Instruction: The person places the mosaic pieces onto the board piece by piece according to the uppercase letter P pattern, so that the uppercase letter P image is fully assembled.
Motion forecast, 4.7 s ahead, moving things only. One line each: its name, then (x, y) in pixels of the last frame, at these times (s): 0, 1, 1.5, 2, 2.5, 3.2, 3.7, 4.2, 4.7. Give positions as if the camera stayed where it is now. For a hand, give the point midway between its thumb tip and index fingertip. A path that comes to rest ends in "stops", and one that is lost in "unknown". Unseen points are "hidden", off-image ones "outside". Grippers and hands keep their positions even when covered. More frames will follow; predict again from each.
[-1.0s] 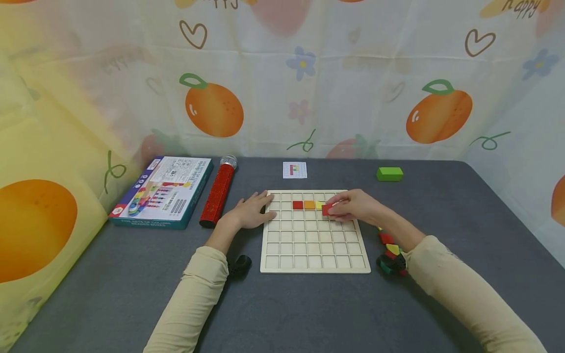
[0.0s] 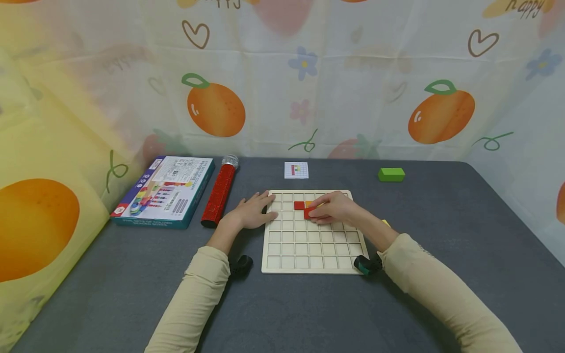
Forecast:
right hand: (303, 211) (296, 212) (297, 209) (302, 206) (324, 199) (354, 207) (367, 218) (376, 227) (380, 234)

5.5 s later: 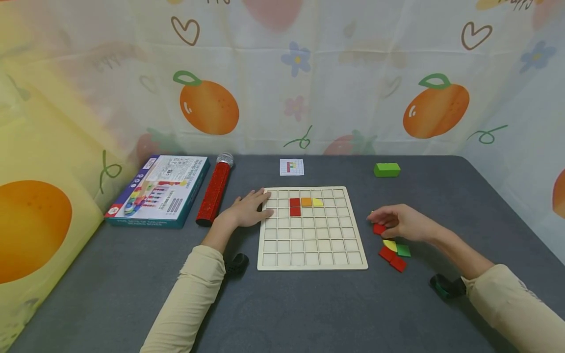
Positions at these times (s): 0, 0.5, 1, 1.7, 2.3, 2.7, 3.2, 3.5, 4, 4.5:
red square mosaic tile: (380, 229) (381, 228) (379, 220) (364, 214) (342, 214) (329, 215) (316, 217) (310, 218) (303, 220) (298, 222)
right hand: (368, 227) (369, 226) (371, 222) (356, 212) (336, 212) (323, 213) (310, 214) (306, 215) (298, 217) (294, 218)

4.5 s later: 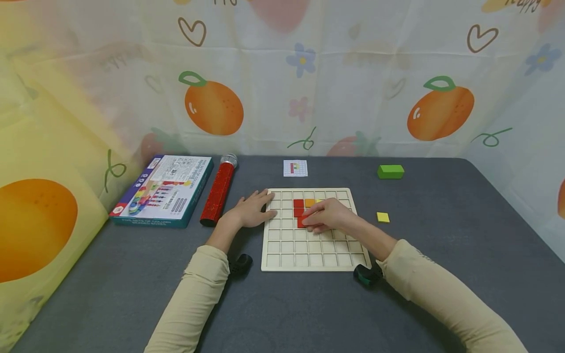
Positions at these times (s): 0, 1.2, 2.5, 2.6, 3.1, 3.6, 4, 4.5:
right hand: (297, 219) (310, 213) (368, 224) (374, 228) (389, 241) (394, 252) (395, 259) (388, 258)

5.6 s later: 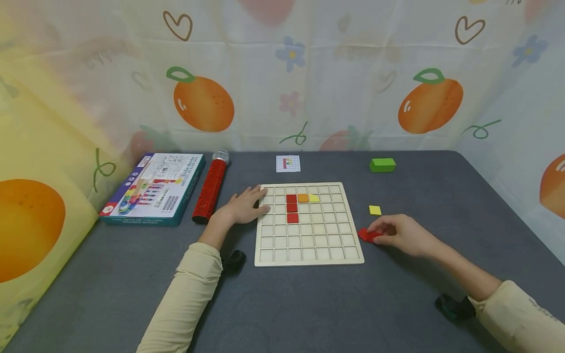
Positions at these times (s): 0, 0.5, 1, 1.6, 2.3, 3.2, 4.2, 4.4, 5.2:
red square mosaic tile: (374, 235) (370, 227) (350, 224) (330, 227) (309, 229) (295, 228) stops
right hand: (365, 237) (363, 226) (346, 222) (326, 224) (304, 227) (291, 226) (294, 221) (301, 219) (342, 207)

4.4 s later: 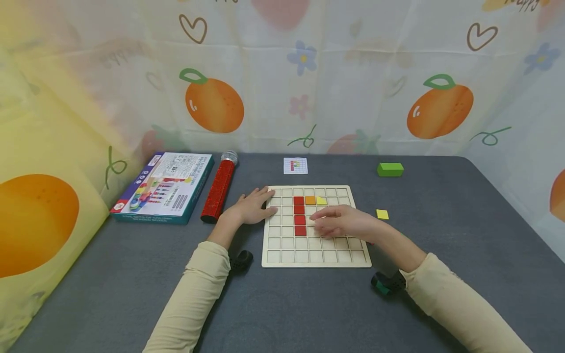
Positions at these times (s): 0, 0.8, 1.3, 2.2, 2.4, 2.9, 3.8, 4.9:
red square mosaic tile: (371, 239) (371, 239) (371, 239) (370, 238) (370, 236) (374, 232) (364, 219) (343, 228)
right hand: (308, 220) (350, 210) (355, 223) (364, 239) (363, 237) (361, 233) (359, 217) (338, 226)

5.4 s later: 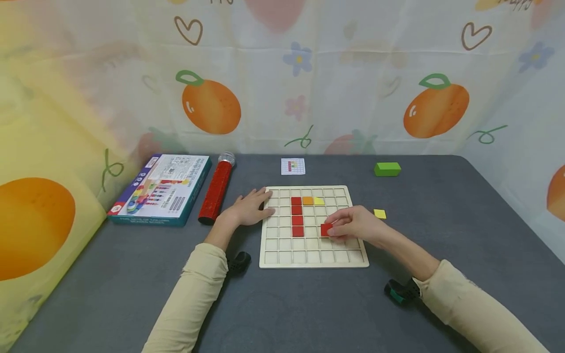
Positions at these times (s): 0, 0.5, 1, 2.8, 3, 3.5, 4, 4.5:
red square mosaic tile: (327, 229) (313, 232) (304, 239) (299, 243) stops
right hand: (322, 229) (309, 233) (299, 238) (293, 237) (296, 235) (323, 220) (356, 206) (377, 205)

